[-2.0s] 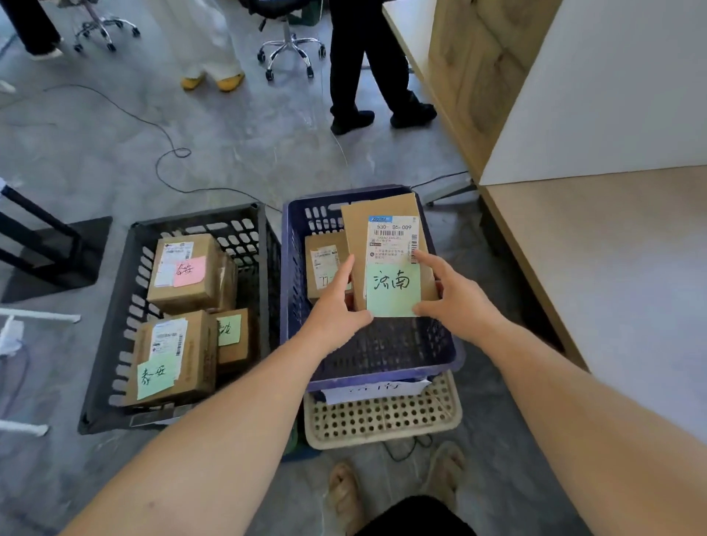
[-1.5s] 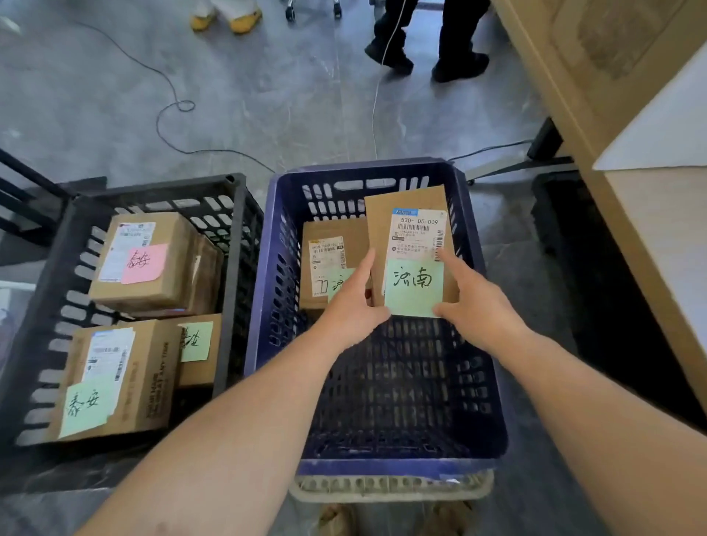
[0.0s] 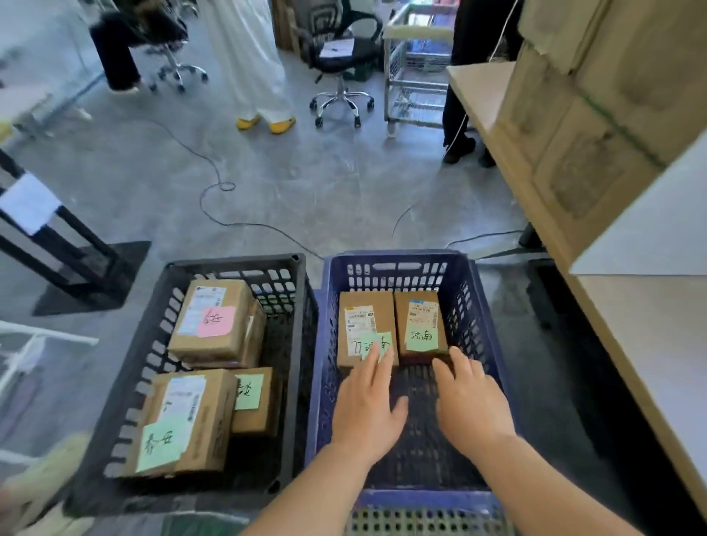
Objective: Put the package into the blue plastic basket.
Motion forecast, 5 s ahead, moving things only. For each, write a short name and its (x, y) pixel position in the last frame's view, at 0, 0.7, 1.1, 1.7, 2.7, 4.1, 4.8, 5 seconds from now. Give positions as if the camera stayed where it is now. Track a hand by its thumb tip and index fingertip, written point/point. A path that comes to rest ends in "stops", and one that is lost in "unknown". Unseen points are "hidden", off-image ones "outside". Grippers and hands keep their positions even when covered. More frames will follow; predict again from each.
left hand: (407, 388)/(387, 337) outside unknown
right hand: (436, 392)/(433, 348) outside unknown

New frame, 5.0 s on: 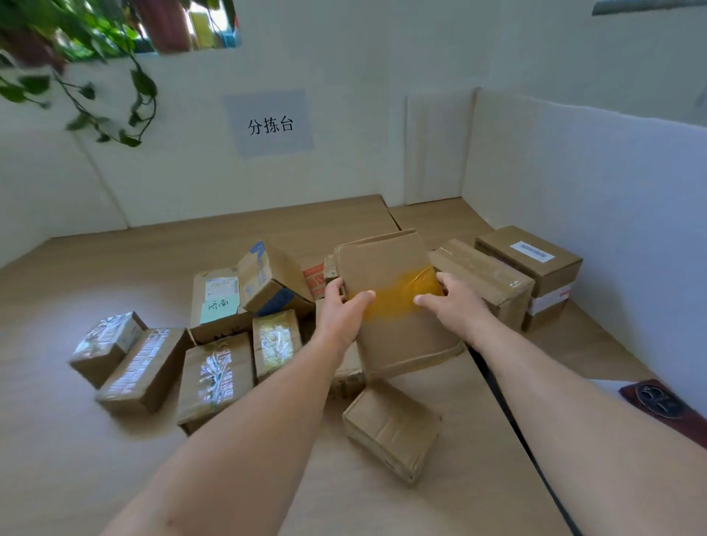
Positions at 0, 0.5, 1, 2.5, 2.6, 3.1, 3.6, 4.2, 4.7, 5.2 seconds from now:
cardboard box with yellow tape: (395, 302) (295, 362) (15, 478) outside outside outside outside outside outside hidden
left hand: (369, 290)/(345, 277) (178, 291)/(234, 320) outside/(4, 419) outside outside outside outside outside outside unknown
right hand: (413, 294)/(432, 273) (313, 264)/(344, 297) (42, 351)/(122, 354) outside outside (35, 470)/(75, 422) (2, 486)/(52, 432) outside outside outside

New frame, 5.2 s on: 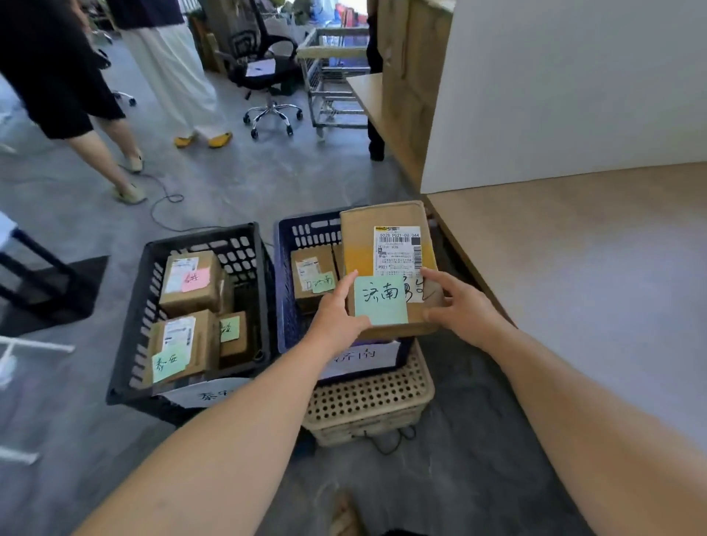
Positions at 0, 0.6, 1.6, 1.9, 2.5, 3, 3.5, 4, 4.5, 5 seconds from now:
cardboard box with yellow tape: (390, 270) (335, 287) (322, 325) (322, 329) (318, 315) stops
left hand: (368, 321)/(356, 269) (319, 309)/(308, 282) (303, 348)/(299, 323) (307, 346)/(305, 335) (334, 301)/(324, 272) (483, 340)/(468, 283) outside unknown
right hand: (423, 311)/(423, 265) (358, 299)/(353, 274) (345, 339)/(334, 321) (346, 340)/(333, 327) (363, 293)/(361, 279) (515, 345)/(525, 312) outside unknown

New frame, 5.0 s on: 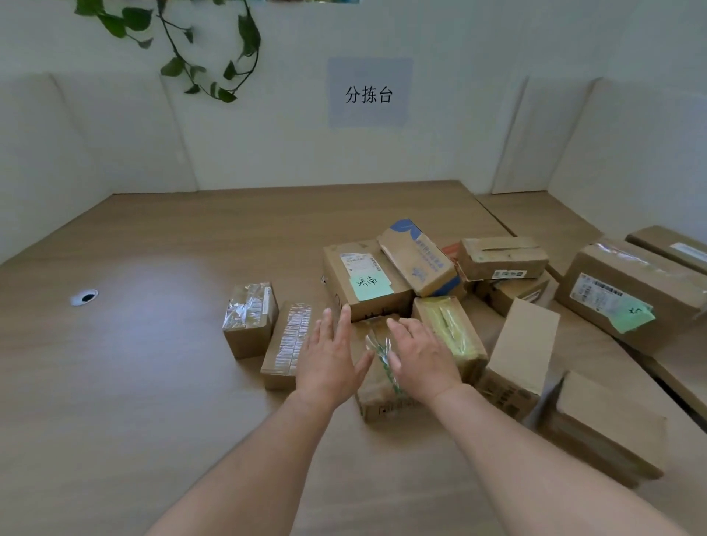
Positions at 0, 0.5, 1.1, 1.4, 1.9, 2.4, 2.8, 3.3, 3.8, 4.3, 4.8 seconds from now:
cardboard box with torn white label and green note: (366, 279) (364, 275) (360, 275) (351, 255) (350, 243) (306, 253) (160, 313) outside hidden hidden hidden
left hand: (372, 345)/(343, 300) (371, 293)/(345, 264) (365, 302)/(338, 269) (353, 291)/(323, 252) (351, 296)/(315, 242) (308, 319)/(265, 256) (159, 410)/(74, 341) outside unknown
right hand: (386, 346)/(387, 311) (395, 287)/(397, 276) (394, 285)/(384, 262) (386, 277)/(377, 247) (390, 277)/(381, 232) (354, 297)/(340, 243) (237, 359)/(203, 295) outside unknown

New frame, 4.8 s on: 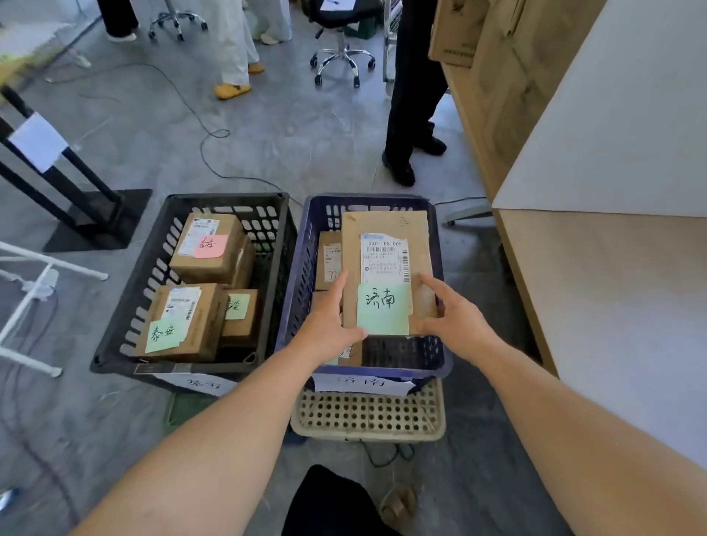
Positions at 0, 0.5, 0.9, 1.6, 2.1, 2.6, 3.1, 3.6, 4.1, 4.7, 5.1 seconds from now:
cardboard box with torn white label and green note: (387, 273) (388, 297) (391, 311) (391, 321) stops
left hand: (364, 333)/(344, 267) (369, 340)/(357, 288) (374, 345)/(364, 298) (373, 351)/(369, 312) (368, 341)/(365, 308) (401, 340)/(377, 292) (522, 414)/(506, 328) outside unknown
right hand: (419, 322)/(421, 269) (417, 328)/(410, 290) (410, 331)/(409, 307) (408, 347)/(408, 328) (410, 342)/(406, 330) (432, 337)/(434, 313) (553, 422)/(583, 381) outside unknown

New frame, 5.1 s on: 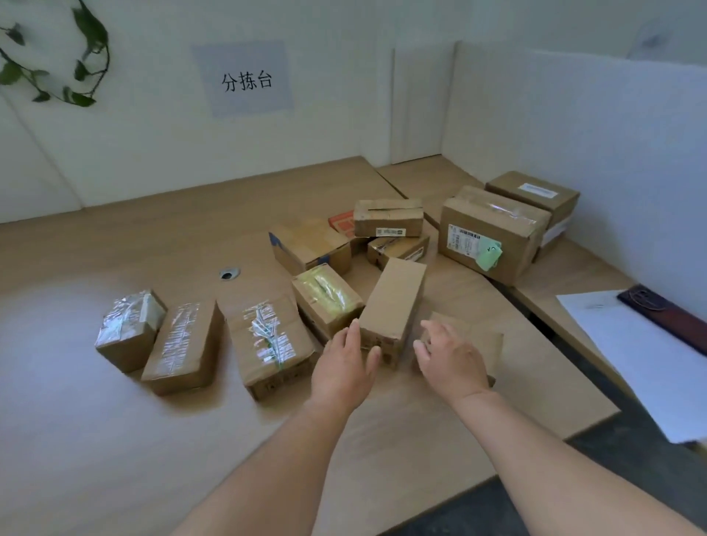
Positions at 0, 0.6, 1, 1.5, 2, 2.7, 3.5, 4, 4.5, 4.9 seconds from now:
long narrow cardboard box: (391, 306) (395, 302) (386, 309) (356, 372) (193, 423) outside outside outside outside outside
left hand: (377, 342)/(352, 312) (373, 307)/(371, 304) (374, 338)/(363, 304) (347, 338)/(326, 334) (124, 414)/(135, 400) outside outside outside outside outside
right hand: (417, 334)/(421, 314) (404, 305)/(411, 312) (396, 334)/(402, 316) (367, 338)/(373, 343) (166, 366)/(186, 389) outside/(17, 496) outside outside outside outside

